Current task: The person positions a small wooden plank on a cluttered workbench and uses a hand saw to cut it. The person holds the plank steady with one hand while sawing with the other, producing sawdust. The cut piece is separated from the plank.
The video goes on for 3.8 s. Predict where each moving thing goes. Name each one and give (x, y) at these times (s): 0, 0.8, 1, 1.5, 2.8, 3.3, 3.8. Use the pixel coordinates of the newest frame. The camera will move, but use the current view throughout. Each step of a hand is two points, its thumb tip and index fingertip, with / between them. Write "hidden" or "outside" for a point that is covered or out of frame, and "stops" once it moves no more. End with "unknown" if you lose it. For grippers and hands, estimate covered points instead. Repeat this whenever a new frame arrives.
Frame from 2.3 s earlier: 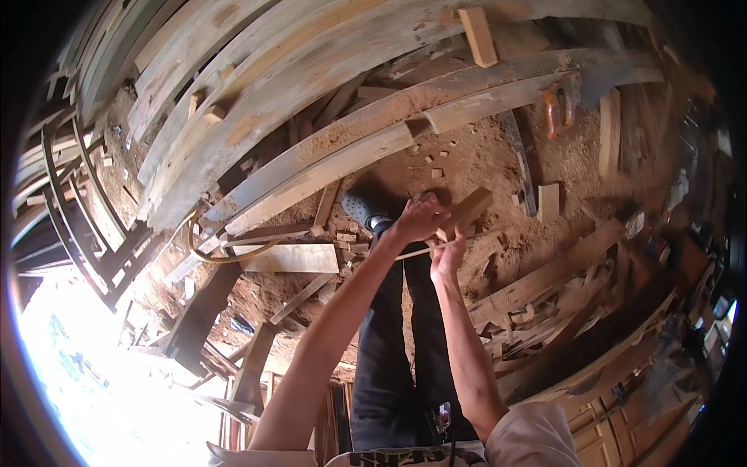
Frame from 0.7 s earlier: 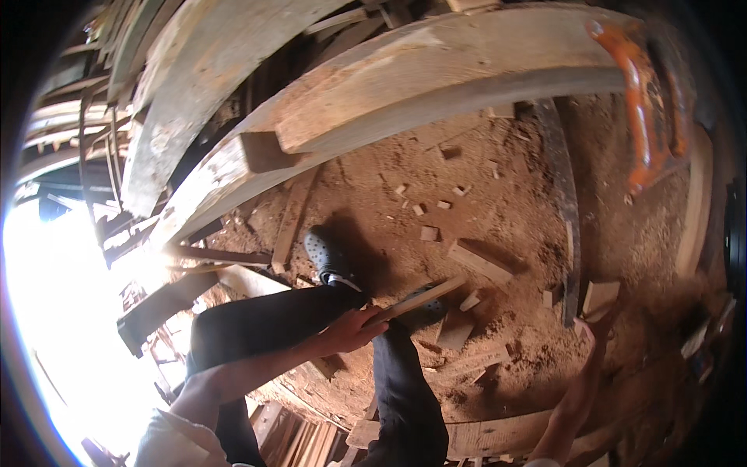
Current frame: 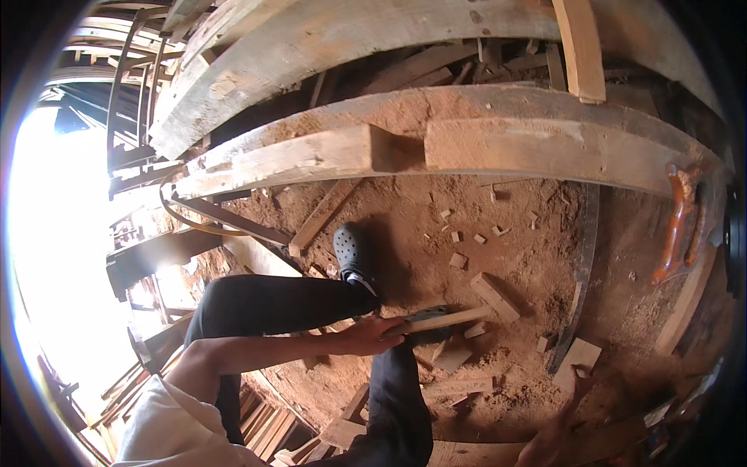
thin wooden strip: (409, 327) (291, 156) (298, 164) (275, 152) (321, 177) (302, 163) (304, 161)
flat square wooden board: (577, 364) (400, 358) (333, 280) (277, 241) (290, 156) (288, 153) (296, 157)
left hand: (404, 338)/(404, 328) (294, 198)/(278, 169) (293, 195)/(282, 167) (273, 183)/(263, 164) (296, 197)/(295, 161) (280, 191)/(294, 150) (273, 188)/(286, 157)
right hand: (570, 371)/(590, 368) (432, 359)/(463, 352) (390, 300)/(424, 300) (353, 279)/(393, 273) (375, 267)/(394, 254) (353, 190)/(377, 184) (358, 199)/(371, 193)

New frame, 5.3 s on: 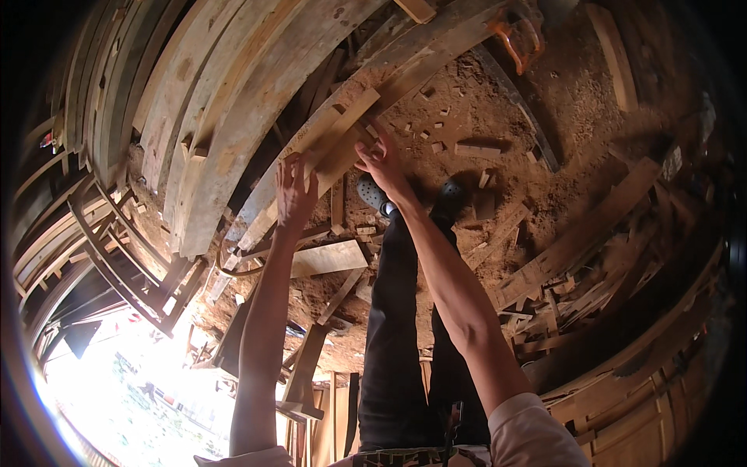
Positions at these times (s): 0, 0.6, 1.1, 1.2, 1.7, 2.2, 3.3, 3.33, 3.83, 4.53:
flat square wooden board: (330, 145) (329, 145) (328, 150) (329, 150) (336, 144) (347, 141) stops
hand saw with orange handle: (539, 16) (539, 16) (539, 16) (539, 16) (539, 16) (539, 16) (539, 16) (539, 16) (526, 15) (576, 41)
left hand: (312, 172)/(309, 151) (312, 172)/(311, 152) (307, 177)/(303, 157) (310, 173)/(309, 153) (318, 158)/(322, 147) (329, 153)/(333, 145) (360, 128)/(348, 126) (358, 128)/(346, 124) (321, 105)/(317, 106) (331, 112)/(329, 115)
right hand: (358, 142)/(366, 124) (358, 140)/(361, 121) (358, 139)/(361, 119) (356, 139)/(360, 119) (367, 154)/(387, 123) (477, 233)/(482, 216) (510, 257)/(514, 240) (509, 248)/(513, 231) (499, 48)/(523, 33) (562, 98)/(574, 86)

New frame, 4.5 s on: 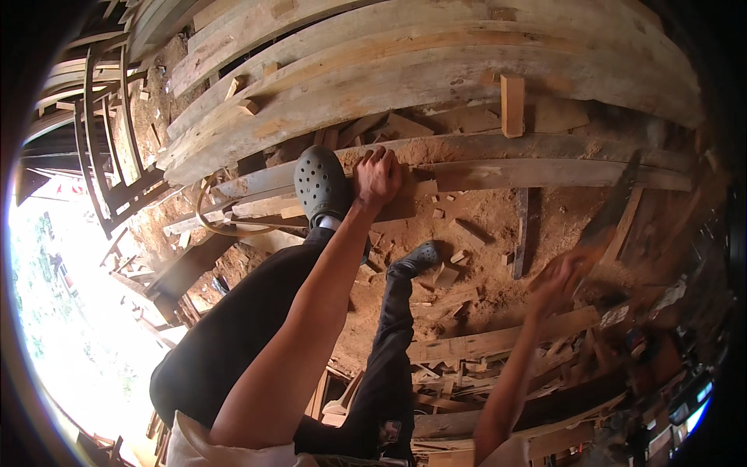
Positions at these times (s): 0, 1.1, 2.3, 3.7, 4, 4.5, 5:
hand saw with orange handle: (598, 231) (442, 276) (445, 301) (437, 322) (437, 330) (442, 311) (441, 288)
right hand: (559, 260)/(572, 254) (427, 346)/(430, 361) (431, 376)/(434, 391) (417, 394)/(422, 400) (415, 400)/(423, 402) (428, 378)/(430, 387) (427, 366)/(430, 376)

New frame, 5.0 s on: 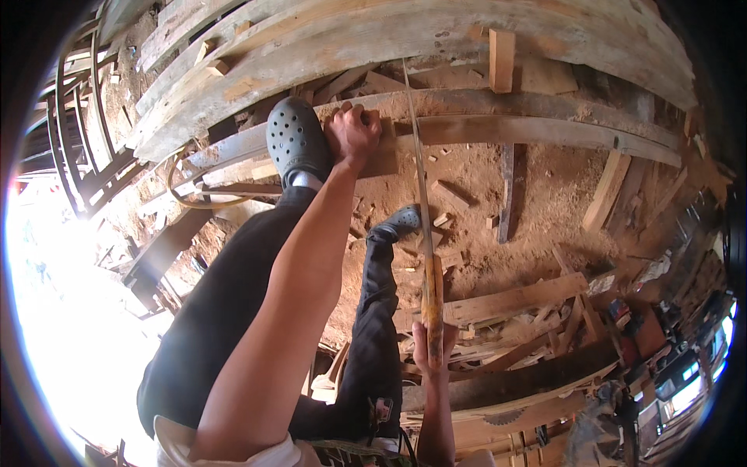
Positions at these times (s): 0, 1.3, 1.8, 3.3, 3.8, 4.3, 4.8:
hand saw with orange handle: (430, 248) (424, 257) (431, 310) (423, 228) (422, 254) (425, 239) (436, 289)
right hand: (418, 334)/(422, 345) (409, 346)/(415, 342) (415, 373)/(422, 370) (425, 329)/(428, 327) (404, 331)/(411, 335) (411, 324)/(419, 335) (421, 360)/(427, 363)

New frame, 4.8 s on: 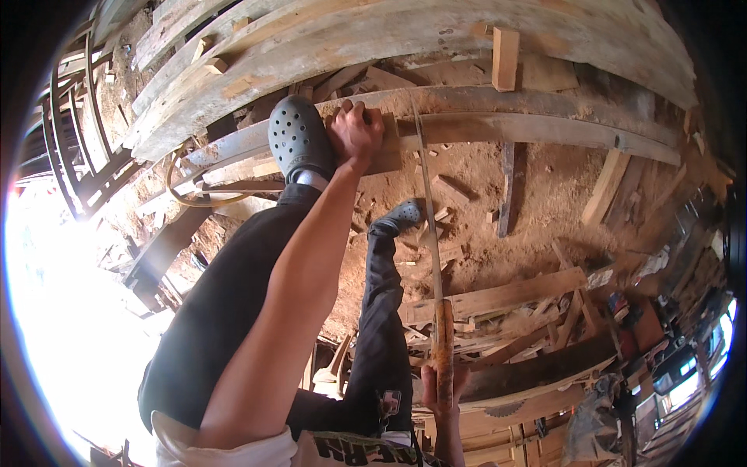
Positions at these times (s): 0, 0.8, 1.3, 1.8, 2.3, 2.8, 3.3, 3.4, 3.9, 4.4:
hand saw with orange handle: (439, 286) (447, 293) (447, 302) (442, 249) (446, 275) (432, 278) (432, 278) (431, 279) (429, 281) (433, 295)
right hand: (425, 356)/(431, 359) (433, 365)/(439, 353) (429, 387)/(440, 377) (433, 324)/(443, 316) (429, 349)/(438, 349) (422, 351)/(426, 360) (417, 351)/(425, 353) (416, 348)/(423, 351) (415, 354)/(425, 353) (416, 364)/(425, 367)

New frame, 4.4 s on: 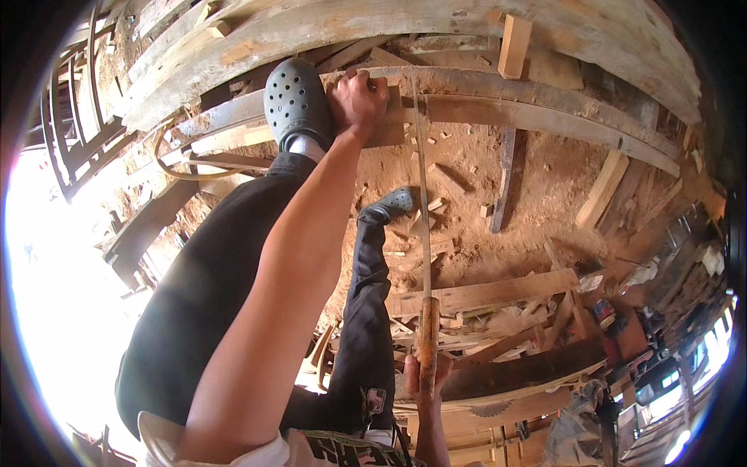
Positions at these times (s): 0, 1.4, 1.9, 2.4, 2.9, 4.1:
hand saw with orange handle: (427, 283) (426, 298) (433, 302) (438, 272) (433, 246) (431, 252)
right hand: (407, 356)/(416, 360) (409, 365)/(416, 368) (412, 371)/(418, 372) (416, 351)/(425, 351) (409, 335)/(419, 332) (409, 331)/(416, 332)

